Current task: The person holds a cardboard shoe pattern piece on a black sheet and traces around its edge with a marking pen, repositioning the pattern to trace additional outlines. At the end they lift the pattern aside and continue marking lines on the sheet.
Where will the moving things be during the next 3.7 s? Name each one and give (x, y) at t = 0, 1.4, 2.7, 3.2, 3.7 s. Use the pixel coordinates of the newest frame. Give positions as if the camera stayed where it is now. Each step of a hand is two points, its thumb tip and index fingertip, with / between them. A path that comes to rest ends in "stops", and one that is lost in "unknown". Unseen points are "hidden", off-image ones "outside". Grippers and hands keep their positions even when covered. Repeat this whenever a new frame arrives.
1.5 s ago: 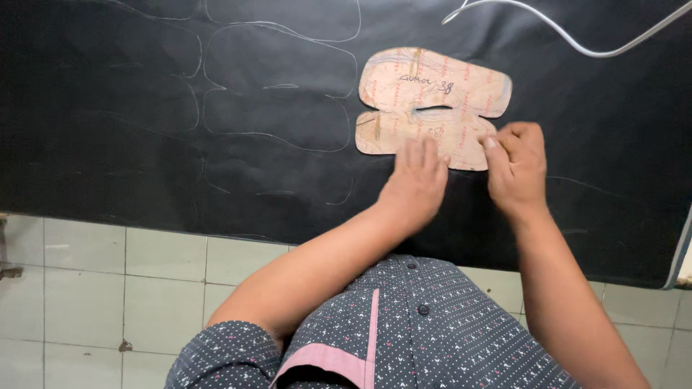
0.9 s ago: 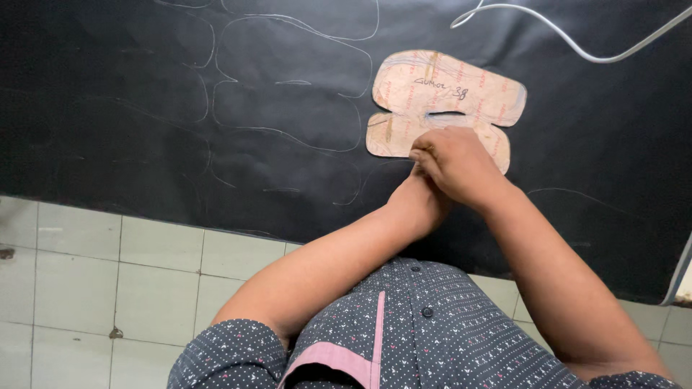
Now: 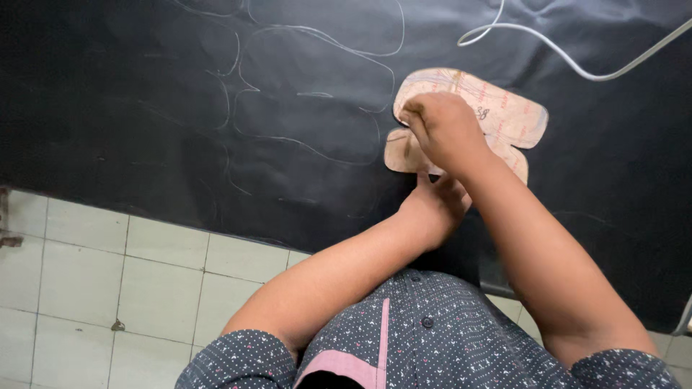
thin yellow marking pen: hidden (532, 154) (485, 137) (504, 138) (542, 166)
left hand: (454, 214)/(472, 190) (445, 221)/(468, 180) (443, 189)/(457, 174) (444, 189)/(459, 175) (413, 186)/(430, 156)
right hand: (406, 115)/(407, 113) (528, 154)/(530, 153) (479, 136)/(474, 132) (492, 131)/(495, 129) (535, 160)/(537, 161)

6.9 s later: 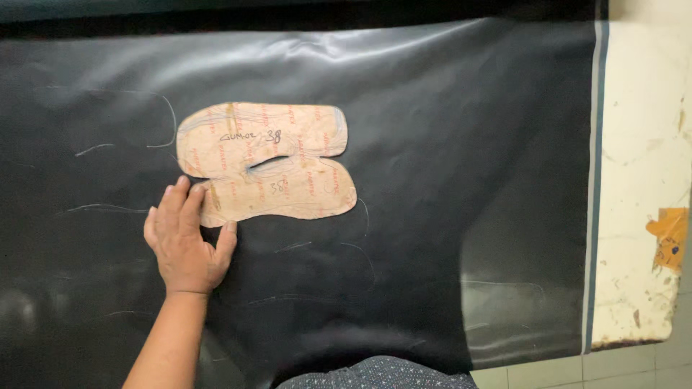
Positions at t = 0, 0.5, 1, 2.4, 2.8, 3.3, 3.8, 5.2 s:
cardboard double-sole shoe pattern: (266, 162) (252, 160) (264, 144) (307, 102) (305, 105) (303, 108) (301, 110) (314, 105)
thin yellow marking pen: hidden hidden hidden (418, 137) (414, 151) hidden hidden (291, 152)
left hand: (233, 223)/(199, 188) (220, 223)/(188, 189) (224, 207)/(199, 172) (244, 171)/(224, 143) (236, 171)/(225, 146) (231, 174)/(223, 150) (230, 176)/(222, 151) (368, 203)/(348, 158)

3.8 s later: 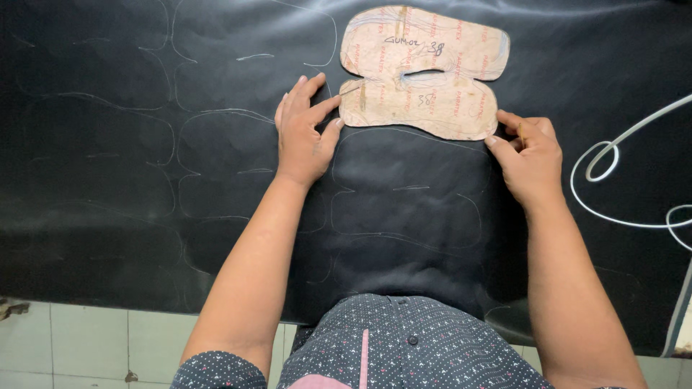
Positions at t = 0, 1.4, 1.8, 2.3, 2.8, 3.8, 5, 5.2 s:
thin yellow marking pen: hidden (416, 107) (390, 92) (359, 73) (353, 34) (509, 76) (467, 104) (457, 74)
left hand: (339, 124)/(339, 99) (456, 178)/(447, 131) (455, 170)/(456, 136) (457, 175)/(457, 135) (455, 178)/(449, 134) (451, 180)/(445, 131) (426, 105)/(437, 107) (424, 130)/(436, 115)
right hand: (490, 141)/(500, 116) (412, 113)/(413, 110) (382, 121)/(385, 116) (354, 78)/(356, 73) (351, 38)/(355, 34) (500, 77)/(504, 79) (454, 96)/(451, 95) (454, 71)/(448, 71)

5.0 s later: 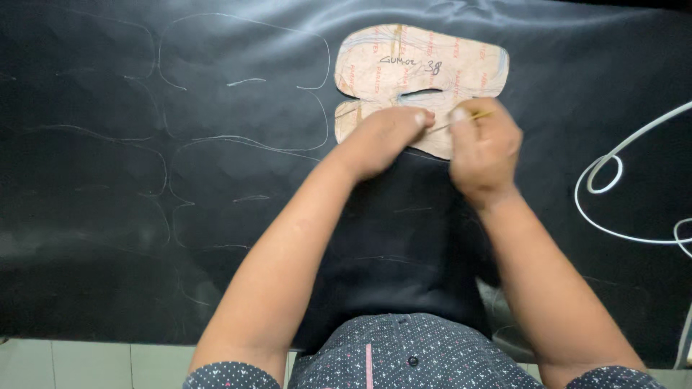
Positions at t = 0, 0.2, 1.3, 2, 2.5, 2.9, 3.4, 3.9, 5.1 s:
cardboard double-sole shoe pattern: (421, 92) (420, 91) (417, 89) (437, 100) (613, 161) (542, 186) (548, 199) stops
thin yellow marking pen: (463, 121) (451, 89) (503, 122) (501, 145) hidden hidden hidden hidden hidden
left hand: (420, 122)/(431, 123) (419, 148)/(431, 132) (447, 214)/(443, 200) unknown
right hand: (449, 114)/(446, 112) (448, 87)/(441, 86) (464, 140)/(506, 115) (484, 152)/(488, 148) (645, 229)/(649, 209) (606, 227)/(609, 209) (599, 249)/(616, 219) stops

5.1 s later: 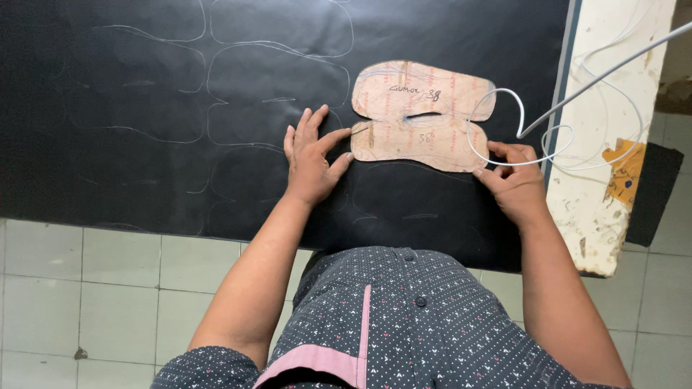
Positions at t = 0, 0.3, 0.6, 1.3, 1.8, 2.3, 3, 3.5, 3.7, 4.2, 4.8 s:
thin yellow marking pen: hidden hidden hidden (367, 129) (362, 120) (369, 103) (438, 117) (487, 127) (487, 130) (491, 173) (472, 150)
left hand: (351, 159)/(348, 133) (351, 158)/(348, 133) (367, 159)/(377, 144) (415, 185)/(419, 167) (419, 184)/(427, 171) (421, 183)/(426, 166) (419, 183)/(428, 155) (413, 183)/(422, 155) (411, 182)/(423, 154) (422, 149)/(420, 152) (423, 104)/(425, 138)
right hand: (477, 172)/(490, 147) (476, 173)/(489, 148) (474, 173)/(486, 148) (368, 135)/(367, 131) (355, 124)/(358, 120) (363, 109)/(366, 105) (489, 78)/(490, 80) (481, 124)/(482, 122) (486, 128)/(486, 128) (480, 175)/(484, 171) (383, 169)/(382, 161)

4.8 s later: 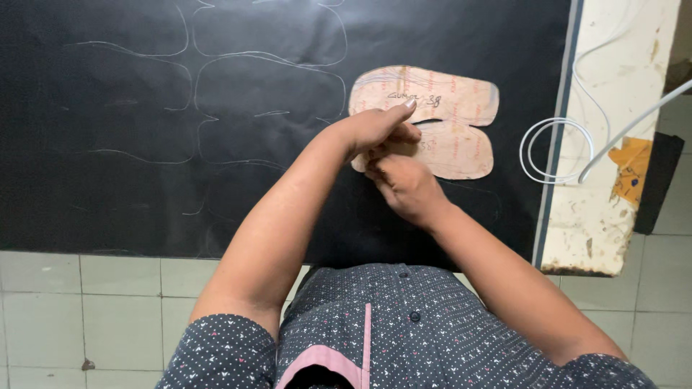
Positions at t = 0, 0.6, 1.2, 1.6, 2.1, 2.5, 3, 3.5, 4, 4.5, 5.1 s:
cardboard double-sole shoe pattern: (424, 122) (423, 123) (423, 124) (422, 126) (424, 122) (443, 29) (437, 21) stops
thin yellow marking pen: (467, 152) (444, 127) (457, 123) (478, 127) (504, 145) (529, 62) (518, 67) (519, 67) (520, 67) (512, 73) (451, 33)
left hand: (413, 105)/(418, 138) (395, 176)/(411, 162) (395, 178)/(408, 163) (395, 181)/(407, 166) (396, 170)/(406, 149) (360, 79)/(352, 46) (359, 72)/(354, 47) (358, 71)/(355, 47) (358, 73)/(355, 50) (360, 72)/(361, 52) (448, 99)/(444, 63)
right hand: (374, 176)/(373, 168) (436, 129)/(434, 125) (451, 118)/(452, 116) (467, 134)/(467, 127) (485, 150)/(485, 155) (503, 64)/(513, 60) (491, 83)/(510, 61) (492, 88)/(506, 62) (494, 88)/(507, 63) (493, 86)/(506, 62) (449, 39)/(447, 38)

